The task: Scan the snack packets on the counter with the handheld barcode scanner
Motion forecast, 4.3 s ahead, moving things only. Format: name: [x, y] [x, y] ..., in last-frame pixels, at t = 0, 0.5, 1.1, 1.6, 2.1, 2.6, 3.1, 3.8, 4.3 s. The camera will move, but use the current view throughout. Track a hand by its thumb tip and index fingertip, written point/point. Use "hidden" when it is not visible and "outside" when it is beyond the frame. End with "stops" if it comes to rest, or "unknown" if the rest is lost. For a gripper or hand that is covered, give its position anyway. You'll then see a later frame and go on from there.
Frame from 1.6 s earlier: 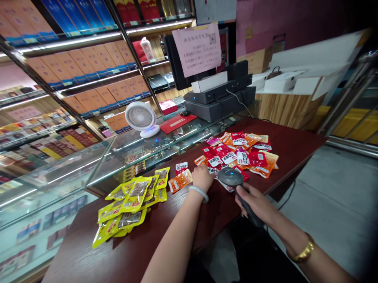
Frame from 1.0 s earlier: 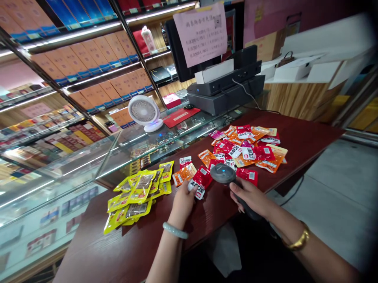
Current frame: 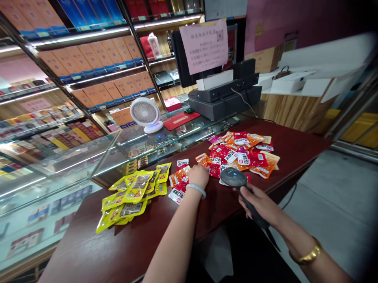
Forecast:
gray handheld barcode scanner: [240, 186] [222, 190] [227, 191] [237, 186] [238, 190] [237, 190] [220, 195] [261, 186] [235, 190]
red and white snack packet: [215, 170] [199, 174] [174, 178] [174, 181] [174, 181] [174, 181] hidden hidden hidden
orange snack packet: [204, 160] [204, 160] [204, 160] [203, 169] [207, 171] [203, 168] [183, 174] stops
red and white snack packet: [246, 179] [246, 179] [246, 179] [246, 179] [246, 179] [246, 179] [246, 179] [238, 181] [202, 182]
left hand: [209, 167]/[203, 171] [194, 172]/[197, 174] [199, 170]/[196, 164] [203, 172]/[197, 171] [208, 174]/[197, 166] [203, 170]/[199, 174] [183, 178]/[180, 184] [237, 183]/[226, 173] [203, 189]/[194, 181]
right hand: [240, 186]/[238, 194] [220, 191]/[220, 196] [226, 192]/[226, 198] [238, 187]/[236, 194] [237, 190]/[235, 195] [236, 192]/[237, 199] [218, 198]/[219, 204] [261, 187]/[257, 192] [234, 192]/[234, 198]

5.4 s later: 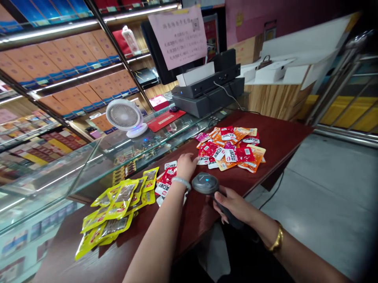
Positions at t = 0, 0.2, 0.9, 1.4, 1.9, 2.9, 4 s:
gray handheld barcode scanner: [213, 192] [215, 192] [214, 178] [211, 187] [204, 179] [209, 178] [246, 187]
red and white snack packet: [205, 155] [205, 153] [186, 168] [171, 165] [174, 175] [169, 177] [169, 180]
left hand: [199, 158]/[193, 156] [208, 156]/[197, 155] [189, 172]/[180, 170] [172, 171]/[171, 165] [167, 171]/[185, 172] [163, 174]/[169, 176] [209, 158]/[206, 163]
right hand: [215, 193]/[210, 198] [216, 193]/[211, 198] [212, 174]/[209, 181] [211, 187]/[209, 194] [203, 178]/[200, 183] [210, 176]/[208, 183] [248, 187]/[241, 193]

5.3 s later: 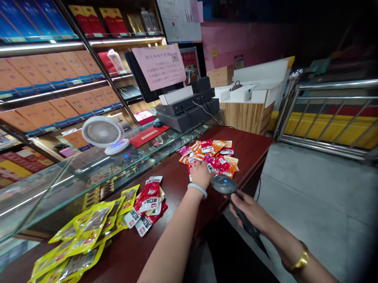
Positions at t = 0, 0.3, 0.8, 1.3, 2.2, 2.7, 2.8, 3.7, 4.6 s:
gray handheld barcode scanner: [230, 193] [234, 186] [217, 183] [211, 194] [204, 198] [211, 190] [215, 188] [214, 189] [208, 194]
red and white snack packet: [219, 166] [207, 166] [193, 174] [153, 201] [152, 202] [152, 202] [152, 202] hidden hidden
orange snack packet: hidden hidden hidden [193, 177] [193, 175] [160, 172] stops
red and white snack packet: hidden hidden hidden [190, 169] [190, 169] [190, 169] [190, 169] [188, 179] [187, 181]
left hand: [215, 169]/[207, 166] [206, 174]/[198, 165] [193, 181]/[186, 173] [149, 186]/[141, 181] [182, 175]/[180, 175] [186, 173]/[179, 165] [196, 176]/[188, 166] [184, 178]/[186, 169] [192, 186]/[182, 176]
right hand: [230, 194]/[226, 198] [234, 187]/[229, 192] [216, 181]/[213, 186] [209, 195]/[208, 200] [203, 197]/[204, 204] [209, 189]/[209, 195] [213, 186]/[211, 192] [212, 190]/[214, 196] [206, 194]/[206, 198]

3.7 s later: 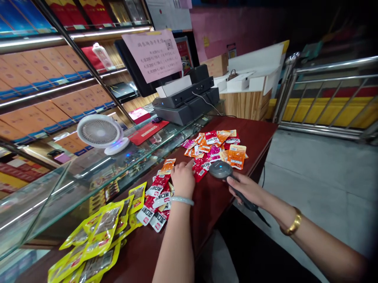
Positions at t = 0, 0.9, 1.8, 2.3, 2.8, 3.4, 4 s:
gray handheld barcode scanner: [227, 178] [222, 183] [227, 181] [230, 179] [229, 172] [249, 178] [270, 164]
red and white snack packet: [199, 170] [196, 173] [175, 182] [175, 179] [175, 179] hidden hidden
red and white snack packet: [208, 163] [208, 163] [208, 163] [206, 168] [200, 168] [194, 175] [182, 181]
left hand: [193, 171]/[194, 162] [201, 177]/[190, 170] [206, 173]/[204, 172] [204, 175]/[196, 170] [196, 174]/[190, 168] [198, 160]/[192, 159] [233, 166]/[221, 159]
right hand: [226, 178]/[227, 185] [221, 183]/[219, 188] [228, 181]/[224, 186] [231, 179]/[228, 184] [230, 172]/[227, 178] [251, 179]/[243, 184] [272, 164]/[264, 171]

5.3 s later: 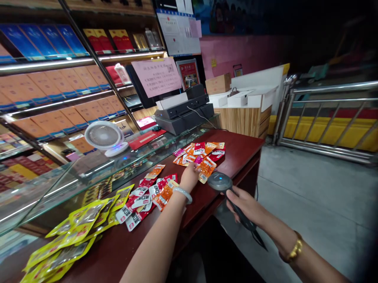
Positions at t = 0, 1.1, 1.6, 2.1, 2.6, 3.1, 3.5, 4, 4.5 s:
gray handheld barcode scanner: [226, 189] [224, 187] [210, 177] [205, 179] [212, 177] [199, 168] [200, 174] [206, 171] [193, 173]
orange snack packet: [206, 168] [172, 185] stops
magenta snack packet: [198, 160] hidden [185, 178] [164, 186] stops
orange snack packet: hidden hidden [182, 161] [182, 161] [187, 159] [176, 169] [157, 182] hidden hidden
orange snack packet: hidden hidden hidden hidden hidden hidden [178, 160] [180, 159] [164, 168]
right hand: [226, 190]/[224, 197] [224, 187]/[222, 193] [209, 173]/[207, 182] [204, 177]/[203, 184] [211, 176]/[212, 184] [197, 165]/[197, 173] [199, 172]/[200, 178] [204, 168]/[204, 175] [191, 170]/[192, 178]

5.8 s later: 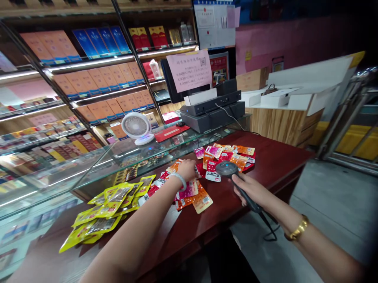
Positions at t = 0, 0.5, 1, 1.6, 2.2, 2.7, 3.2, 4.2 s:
gray handheld barcode scanner: [233, 178] [225, 177] [228, 179] [245, 182] [240, 177] [235, 177] [233, 173] [216, 175]
red and white snack packet: [196, 171] [187, 170] [181, 177] [174, 183] hidden hidden hidden hidden
red and white snack packet: [213, 171] [213, 171] [213, 171] [223, 175] [212, 168] hidden hidden hidden
orange snack packet: [207, 161] [207, 161] [207, 161] [207, 161] [207, 161] [207, 161] [208, 156] [195, 168]
left hand: [200, 178]/[196, 168] [187, 170]/[186, 168] [179, 175]/[176, 175] [224, 176]/[210, 172] [203, 174]/[195, 167] [209, 166]/[200, 166] [207, 161]/[203, 159] [204, 152]/[195, 152]
right hand: [232, 175]/[232, 182] [225, 174]/[225, 184] [229, 176]/[227, 185] [245, 178]/[241, 187] [240, 174]/[238, 183] [235, 174]/[231, 182] [231, 170]/[232, 180] [215, 174]/[218, 182]

